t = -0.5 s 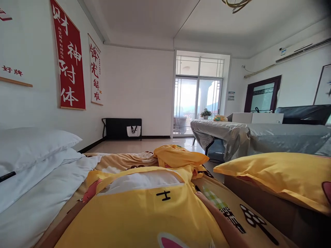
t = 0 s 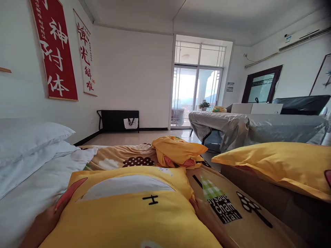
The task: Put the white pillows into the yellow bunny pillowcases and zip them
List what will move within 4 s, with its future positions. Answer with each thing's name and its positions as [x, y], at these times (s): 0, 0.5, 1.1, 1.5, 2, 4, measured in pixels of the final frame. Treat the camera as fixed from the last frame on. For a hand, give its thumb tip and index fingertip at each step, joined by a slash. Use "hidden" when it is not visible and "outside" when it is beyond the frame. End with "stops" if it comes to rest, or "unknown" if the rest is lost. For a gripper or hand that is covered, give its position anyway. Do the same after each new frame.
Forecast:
yellow bunny pillowcase with white pillow: [132, 210] [133, 208] [135, 205] [139, 202] [145, 189] [135, 201]
right hand: [190, 195]/[190, 202] [170, 177]/[168, 181] [155, 199]/[167, 203] [159, 202]/[160, 195] unknown

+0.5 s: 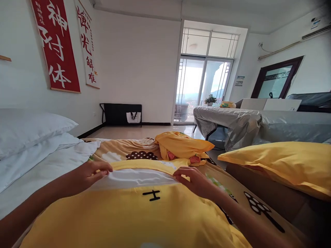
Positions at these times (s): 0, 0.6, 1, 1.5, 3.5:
yellow bunny pillowcase with white pillow: [137, 207] [139, 202] [143, 200] [151, 189] [139, 197]
left hand: [108, 171]/[112, 174] [126, 193]/[121, 202] [190, 183]/[185, 184] [184, 189]/[179, 195] unknown
right hand: [177, 176]/[174, 179] [160, 197]/[172, 201] [164, 200]/[164, 192] unknown

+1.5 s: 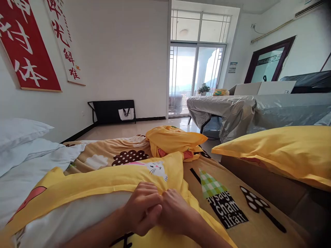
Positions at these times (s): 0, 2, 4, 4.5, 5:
yellow bunny pillowcase with white pillow: [114, 214] [113, 214] [121, 224] stops

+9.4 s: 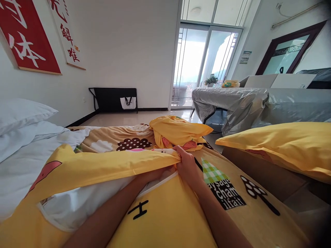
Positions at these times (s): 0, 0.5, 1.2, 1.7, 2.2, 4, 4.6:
yellow bunny pillowcase with white pillow: [132, 203] [131, 204] [132, 204] [132, 206] [132, 206] [131, 206] [129, 210]
left hand: [169, 160]/[172, 157] [170, 161]/[168, 152] [176, 165]/[174, 152] [172, 174]/[180, 170] [174, 174]/[182, 169] [162, 157]/[162, 155] [166, 167]/[165, 155]

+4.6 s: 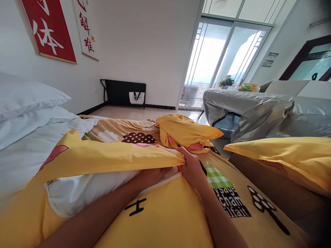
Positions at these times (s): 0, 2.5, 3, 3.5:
yellow bunny pillowcase with white pillow: [130, 200] hidden [129, 187] [121, 195]

